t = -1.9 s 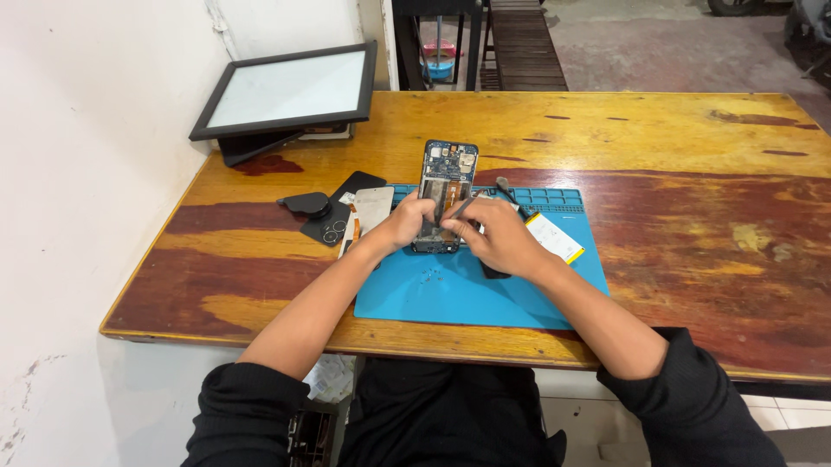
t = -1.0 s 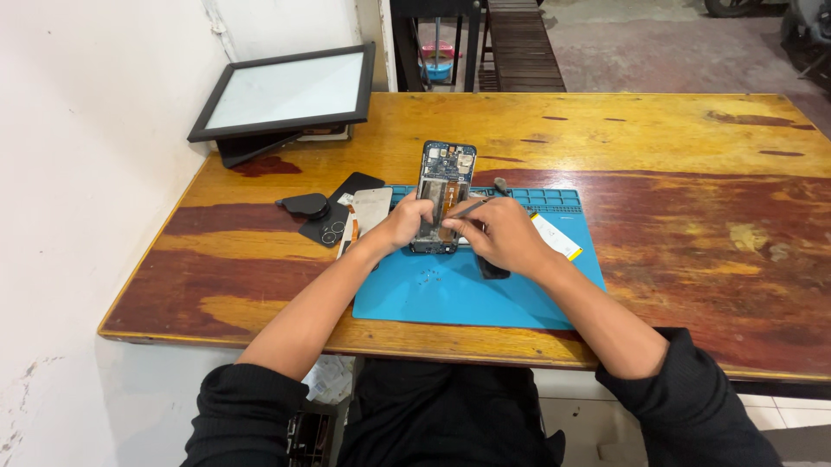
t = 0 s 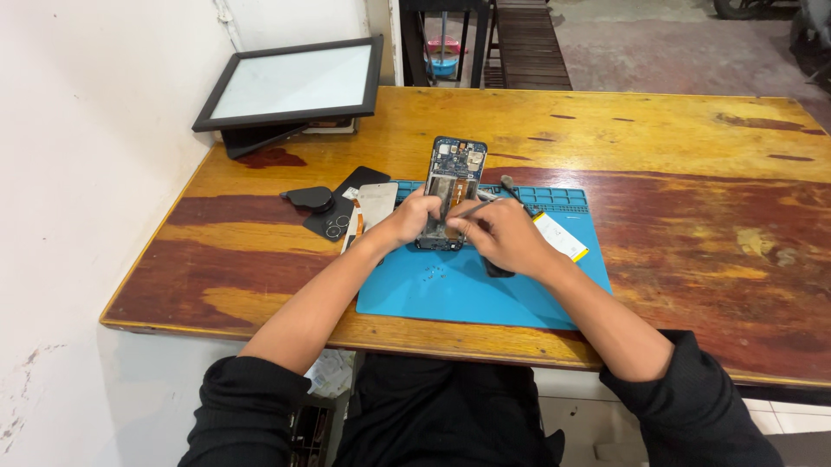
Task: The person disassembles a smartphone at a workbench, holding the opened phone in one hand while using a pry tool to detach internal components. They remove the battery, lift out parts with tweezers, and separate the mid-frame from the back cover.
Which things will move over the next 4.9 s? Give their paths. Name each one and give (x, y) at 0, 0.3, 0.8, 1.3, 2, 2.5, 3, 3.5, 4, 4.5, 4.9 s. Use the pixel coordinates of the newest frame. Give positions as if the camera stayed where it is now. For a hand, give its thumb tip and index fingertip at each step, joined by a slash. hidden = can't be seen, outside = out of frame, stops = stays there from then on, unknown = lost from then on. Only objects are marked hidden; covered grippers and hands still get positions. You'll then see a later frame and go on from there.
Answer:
left hand: (444, 200)/(450, 203) (444, 200)/(452, 203) (438, 209)/(471, 197) (439, 209)/(471, 198) (442, 201)/(450, 201) (441, 202)/(454, 202) (441, 202)/(457, 201) (439, 204)/(455, 199) stops

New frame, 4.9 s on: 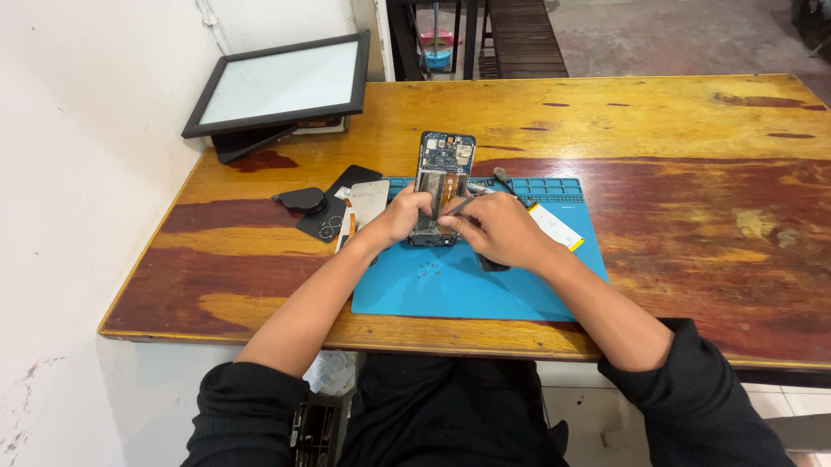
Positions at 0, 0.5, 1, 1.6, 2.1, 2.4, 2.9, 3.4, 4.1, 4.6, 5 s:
metal tweezers: (458, 206) (461, 203) (462, 204) (473, 195) (467, 225) (470, 226) (469, 228) (464, 230) (451, 237) stops
left hand: (436, 196)/(444, 194) (434, 220)/(450, 200) (429, 238)/(445, 211) (423, 239)/(438, 214) (416, 241)/(431, 216) (413, 239)/(429, 217) (429, 237)/(440, 215) (432, 236)/(439, 217) (433, 235)/(451, 209) stops
right hand: (443, 225)/(443, 220) (445, 225)/(443, 218) (446, 224)/(444, 218) (470, 202)/(470, 199) (462, 234)/(462, 231) (459, 236)/(464, 232) (451, 240)/(465, 231) stops

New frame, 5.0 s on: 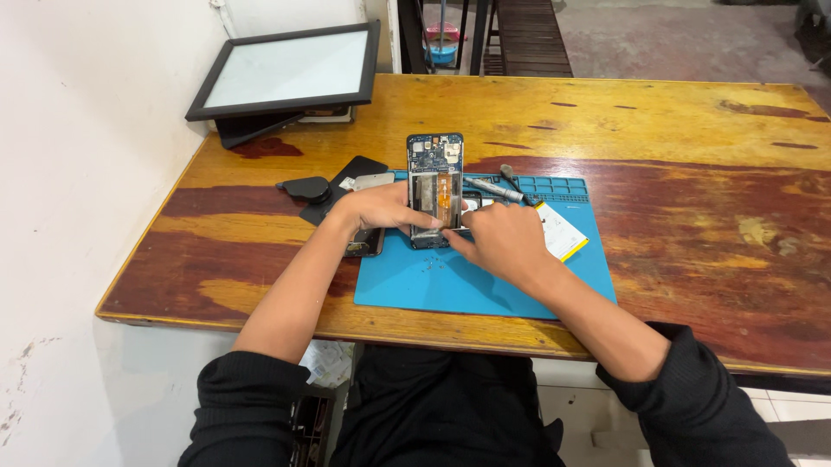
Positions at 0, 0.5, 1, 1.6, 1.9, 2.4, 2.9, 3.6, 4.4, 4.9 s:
metal tweezers: (457, 230) (456, 231) (464, 223) (461, 226) (462, 227) (464, 225) (463, 225) (463, 220) (461, 230) (469, 214)
left hand: (437, 225)/(450, 204) (438, 225)/(449, 208) (425, 236)/(430, 226) (426, 234)/(434, 224) (427, 234)/(433, 225) (427, 234)/(435, 225) (427, 234)/(434, 223) (428, 234)/(437, 222) stops
right hand: (448, 235)/(470, 226) (446, 236)/(465, 223) (449, 229)/(463, 207) (446, 230)/(463, 210) (446, 231)/(465, 212) (448, 229)/(467, 216) (448, 227)/(466, 214) (448, 226)/(470, 216) (451, 235)/(466, 222) (451, 221)/(470, 210)

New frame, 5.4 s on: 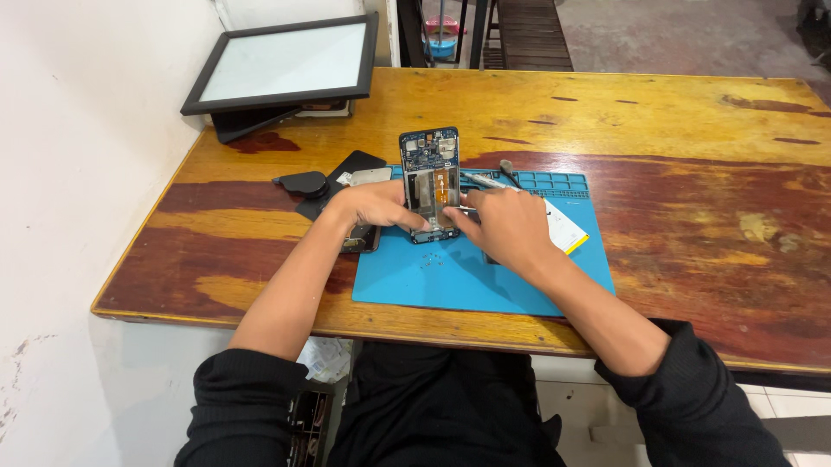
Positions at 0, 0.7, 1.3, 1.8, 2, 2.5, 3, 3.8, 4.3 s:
opened smartphone chassis: (431, 185) (425, 167) (378, 133) (381, 133) (386, 136) (405, 149) (415, 160) (409, 157) (420, 169)
metal tweezers: (466, 209) (440, 196) (458, 196) (452, 229) (453, 230) (455, 207) (456, 218) (445, 228) (442, 228)
left hand: (427, 228)/(435, 217) (428, 166)/(456, 150) (360, 105)/(401, 108) (389, 149)/(406, 109) (390, 159)/(412, 115) (407, 126)/(427, 123) (408, 139)/(404, 95) (404, 130)/(424, 130) (422, 144)/(433, 142)
right hand: (449, 214)/(466, 204) (448, 206)/(447, 196) (460, 204)/(461, 196) (448, 238)/(450, 232) (448, 237)/(449, 231) (448, 218)/(454, 193) (445, 231)/(449, 197) (437, 238)/(437, 210) (437, 233)/(432, 210)

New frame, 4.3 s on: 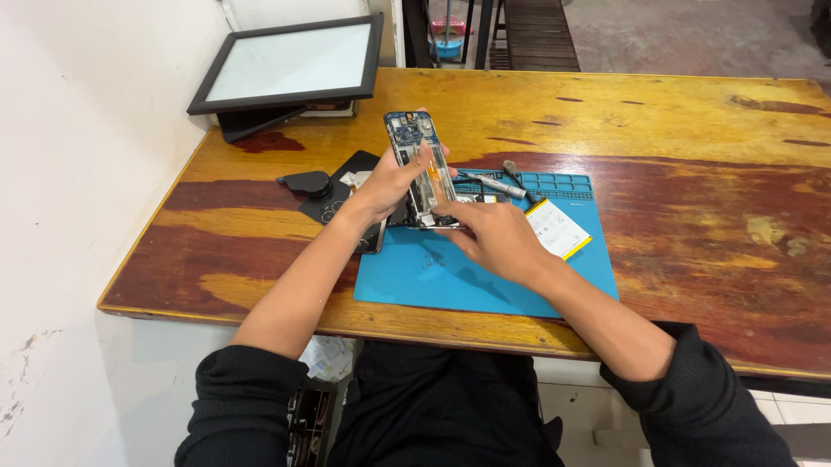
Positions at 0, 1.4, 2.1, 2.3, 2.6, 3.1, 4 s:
opened smartphone chassis: (423, 169) (395, 144) (386, 141) (384, 145) (388, 151) (394, 151) (385, 155)
metal tweezers: (445, 228) (415, 221) (412, 221) (413, 221) (427, 218) (440, 223) hidden
left hand: (425, 144)/(436, 142) (409, 123)/(411, 119) (395, 120)/(406, 102) (386, 117)/(410, 110) (391, 126)/(404, 128) (370, 112)/(412, 123) (357, 125)/(400, 129)
right hand: (440, 233)/(435, 210) (438, 242)/(429, 229) (438, 243)/(429, 228) (438, 240)/(428, 225) (450, 228)/(444, 218) (455, 228)/(429, 205) (445, 223)/(426, 201)

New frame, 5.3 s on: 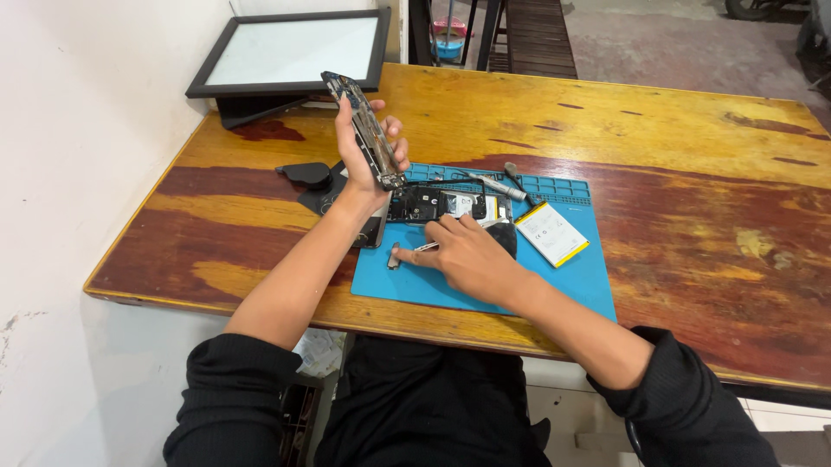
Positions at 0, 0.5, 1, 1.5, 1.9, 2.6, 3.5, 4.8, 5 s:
opened smartphone chassis: (365, 131) (364, 131) (361, 132) (360, 131) (362, 130) (398, 139) (404, 142) (408, 147) (404, 142)
metal tweezers: (426, 246) (421, 232) (411, 248) (441, 258) (450, 250) (452, 240) (513, 199) (551, 190) (547, 198)
small charging circuit board: (393, 256) (394, 256) (394, 263) (402, 233) (412, 228) (421, 231) stops
left hand: (339, 102)/(382, 106) (339, 102)/(383, 107) (335, 103)/(381, 109) (333, 102)/(379, 107) (336, 101)/(383, 107) (381, 119)/(427, 101) (382, 104)/(432, 107) (393, 132)/(432, 121) (357, 102)/(424, 108)
right hand: (444, 257)/(394, 252) (427, 250)/(393, 230) (410, 259)/(399, 251) (425, 246)/(426, 241) (432, 238)/(426, 229) (438, 236)/(436, 228) (505, 209)/(514, 199) (537, 203)/(548, 188) (535, 213)/(545, 190)

